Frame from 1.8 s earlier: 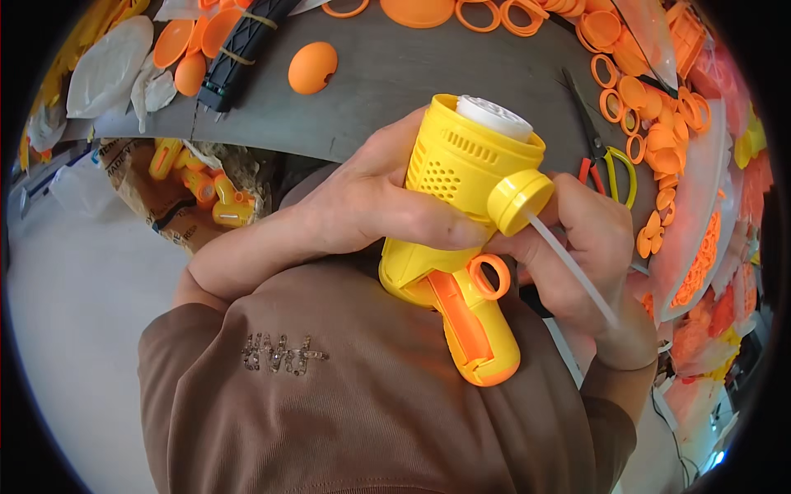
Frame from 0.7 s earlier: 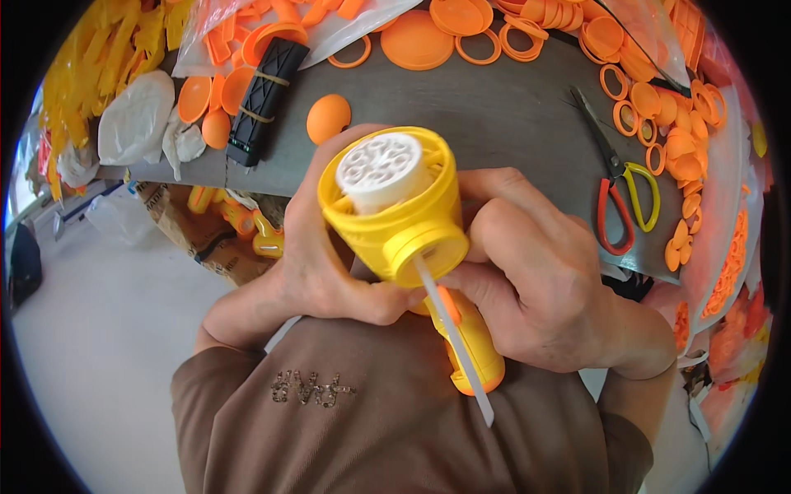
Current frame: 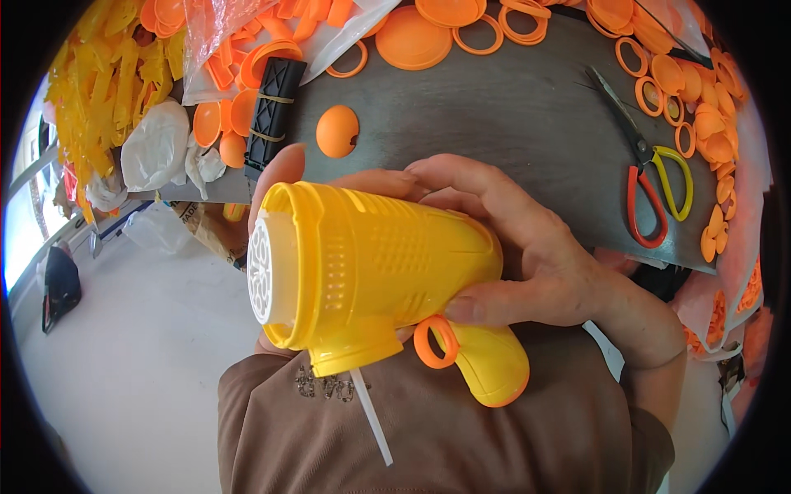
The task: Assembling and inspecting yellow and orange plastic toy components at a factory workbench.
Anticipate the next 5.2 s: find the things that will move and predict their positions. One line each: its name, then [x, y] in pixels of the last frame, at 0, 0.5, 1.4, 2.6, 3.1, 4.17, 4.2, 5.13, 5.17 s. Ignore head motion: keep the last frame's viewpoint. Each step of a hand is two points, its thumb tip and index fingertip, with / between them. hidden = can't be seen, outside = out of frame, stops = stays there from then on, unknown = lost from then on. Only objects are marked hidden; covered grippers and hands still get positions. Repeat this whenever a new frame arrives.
yellow and orange toy bubble gun assembly: [395, 272] [396, 264] [435, 262] [450, 286] [457, 260] [352, 131] [351, 129] [359, 209] [354, 215]
yellow plastic toy shell half: hidden hidden [380, 251] [410, 263] [409, 220] [304, 158] [304, 160] [304, 225] [300, 230]
left hand: [308, 297]/[261, 148] [350, 301]/[283, 139] [426, 292]/[378, 156] [436, 306]/[408, 150] [471, 270]/[447, 121] [391, 159]/[302, 24] [393, 157]/[300, 26] [276, 247]/[342, 76] [265, 259]/[336, 82]
right hand: [452, 319]/[412, 178] [459, 305]/[418, 168] [442, 264]/[456, 239] [460, 280]/[455, 239] [483, 245]/[459, 194] [488, 207]/[499, 167] [489, 200]/[499, 164] [657, 183]/[630, 109] [640, 183]/[625, 113]

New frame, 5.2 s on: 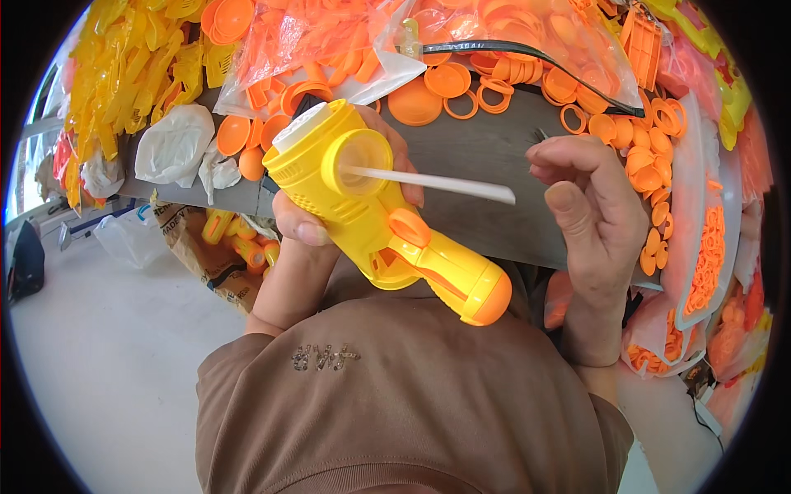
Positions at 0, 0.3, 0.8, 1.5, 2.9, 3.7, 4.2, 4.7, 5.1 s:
yellow and orange toy bubble gun assembly: [377, 210] [355, 230] [327, 242] [314, 215] [438, 244] [436, 259] [431, 267] [424, 271] [434, 261]
yellow plastic toy shell half: [336, 216] [313, 243] hidden hidden [441, 281] [440, 290] [434, 295] [429, 301] [437, 291]
left hand: [307, 233]/[375, 124] [275, 267]/[358, 148] [257, 228]/[340, 194] [257, 226]/[295, 111] [459, 243]/[504, 282] [463, 239]/[513, 258] [469, 215]/[515, 249] [498, 208]/[535, 254] [494, 202]/[528, 254]
right hand: [550, 184]/[547, 153] [522, 206]/[541, 177] [485, 241]/[504, 200] [454, 394]/[432, 245] [490, 256]/[499, 159] [497, 312]/[515, 202] [490, 320]/[508, 213] [474, 328]/[491, 235] [493, 315]/[509, 223]

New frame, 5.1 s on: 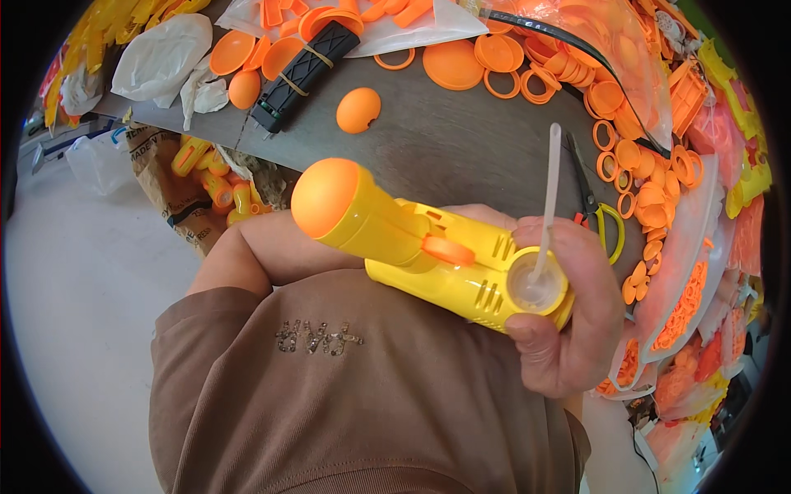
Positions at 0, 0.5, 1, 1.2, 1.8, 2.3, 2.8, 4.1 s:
yellow and orange toy bubble gun assembly: [442, 247] [552, 271] [550, 278] [551, 278] [547, 178] [525, 175] [504, 205] [523, 211]
yellow plastic toy shell half: [439, 282] [546, 297] [545, 302] [546, 302] [538, 138] [509, 138] [492, 168] [507, 175]
left hand: [515, 196]/[537, 260] [538, 196]/[564, 251] [545, 235]/[556, 271] [548, 236]/[557, 271] [531, 197]/[524, 114] [500, 205]/[490, 93] [480, 195]/[511, 88] [485, 204]/[487, 122]
right hand: [513, 331]/[556, 231] [597, 337]/[645, 263] [596, 341]/[639, 267] [604, 342]/[638, 266] [639, 226]/[645, 150] [578, 167]/[582, 88] [557, 191]/[527, 98] [532, 199]/[526, 98]

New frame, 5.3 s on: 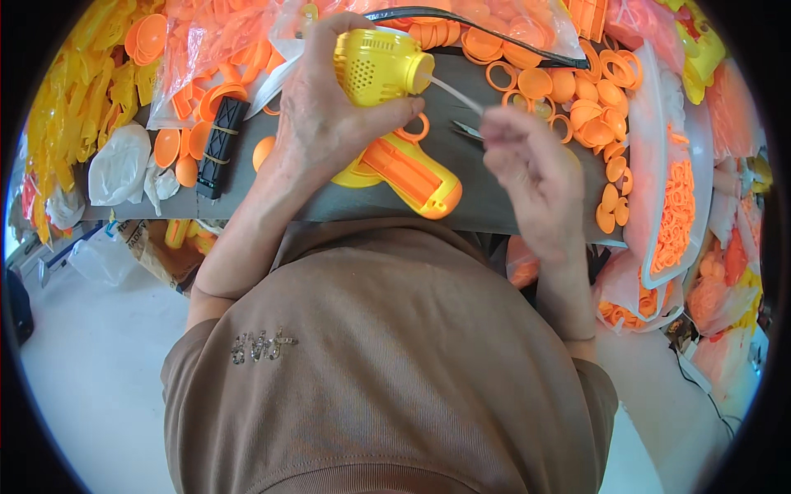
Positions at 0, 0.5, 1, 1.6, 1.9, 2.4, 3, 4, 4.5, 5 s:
yellow and orange toy bubble gun assembly: [386, 130] [395, 121] [385, 117] [382, 112] [384, 108] [326, 84] [378, 157] [421, 163] [454, 170] [416, 117]
yellow plastic toy shell half: [368, 80] [364, 79] [350, 77] [354, 86] [355, 102] [308, 158] [384, 124] [392, 170] [364, 257] [73, 256]
left hand: [414, 105]/[369, 29] [411, 90]/[338, 23] [402, 89]/[329, 30] [402, 96]/[333, 37] [404, 108]/[338, 53] [401, 133]/[306, 102] [403, 159]/[395, 70] [420, 202]/[423, 129] [387, 261]/[357, 215] [65, 277]/[64, 255]
right hand: [484, 155]/[488, 112] [458, 185]/[459, 142] [457, 183]/[459, 135] [458, 173]/[452, 138] [460, 169]/[443, 139] [454, 181]/[432, 144] [472, 133]/[454, 18] [463, 186]/[448, 105] [508, 164]/[529, 89] [481, 140]/[505, 75]

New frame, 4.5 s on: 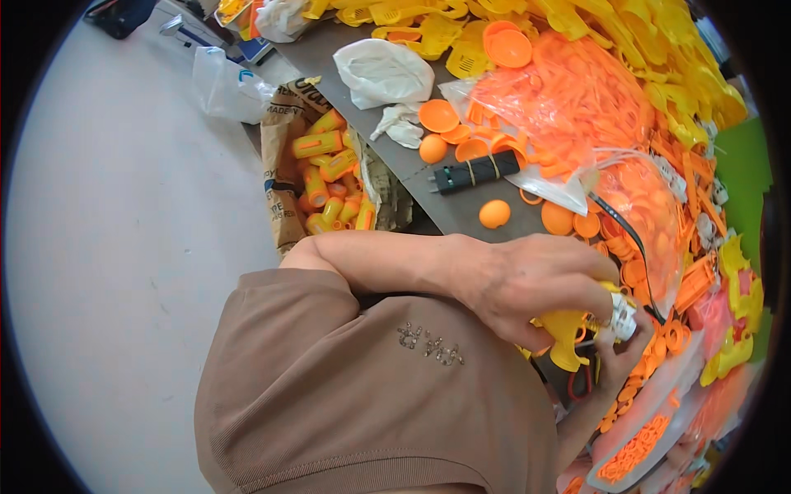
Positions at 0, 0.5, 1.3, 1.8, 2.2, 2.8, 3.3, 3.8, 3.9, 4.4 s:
yellow and orange toy bubble gun assembly: [599, 327] [572, 277] [568, 285] [566, 280] [550, 263] [596, 274] [596, 274] [573, 267] [572, 271] [562, 277]
yellow plastic toy shell half: [562, 333] [260, 56] outside hidden hidden hidden hidden hidden hidden hidden
yellow plastic toy shell half: hidden hidden hidden hidden hidden [556, 303] [528, 301] [523, 203] [539, 239] [553, 244]
left hand: [555, 343]/[598, 318] [236, 55]/[253, 43] [242, 1]/[238, 8] outside outside [511, 264]/[530, 248] [488, 302]/[541, 239] [509, 235]/[529, 205] [522, 248]/[538, 217] [531, 247]/[544, 223]
right hand: [592, 343]/[632, 314] [585, 319]/[626, 297] [574, 336]/[617, 328] [568, 323]/[614, 312] [559, 304]/[600, 280] [586, 359]/[598, 320] [535, 345]/[545, 320] [587, 276]/[602, 274] [585, 276]/[598, 273] [586, 278]/[591, 275]

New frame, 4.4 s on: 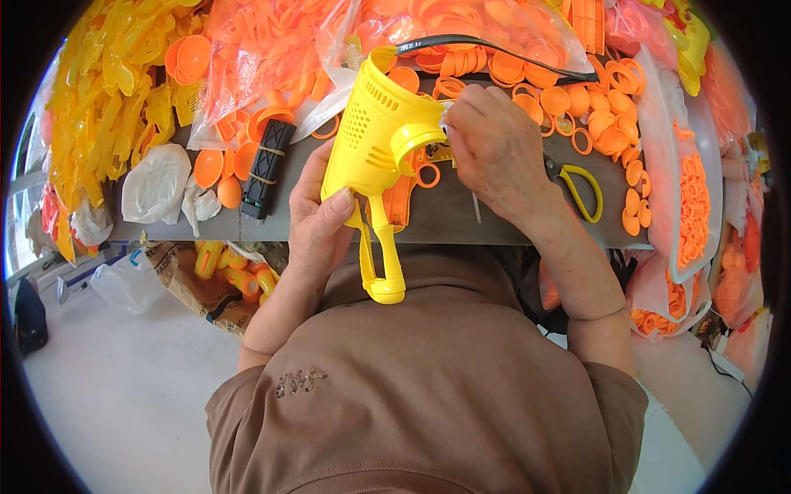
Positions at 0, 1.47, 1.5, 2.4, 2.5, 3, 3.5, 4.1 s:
yellow and orange toy bubble gun assembly: [414, 167] [418, 175] [418, 175] [421, 185] [428, 198] [458, 200] [460, 255] [439, 227]
yellow plastic toy shell half: [374, 148] [427, 135] [427, 135] [428, 142] [435, 148] [432, 227] [451, 226] [435, 190]
left hand: [341, 186]/[355, 137] [406, 168]/[387, 109] [407, 168]/[387, 110] [415, 170]/[385, 109] [418, 188]/[407, 112] [423, 275]/[435, 167] [412, 257]/[445, 174] [408, 258]/[402, 173]
right hand: [458, 128]/[458, 121] [503, 172]/[504, 151] [501, 171]/[502, 147] [472, 164]/[488, 121] [482, 175]/[498, 119] [488, 283]/[518, 133] [451, 286]/[490, 187] [452, 261]/[485, 150]

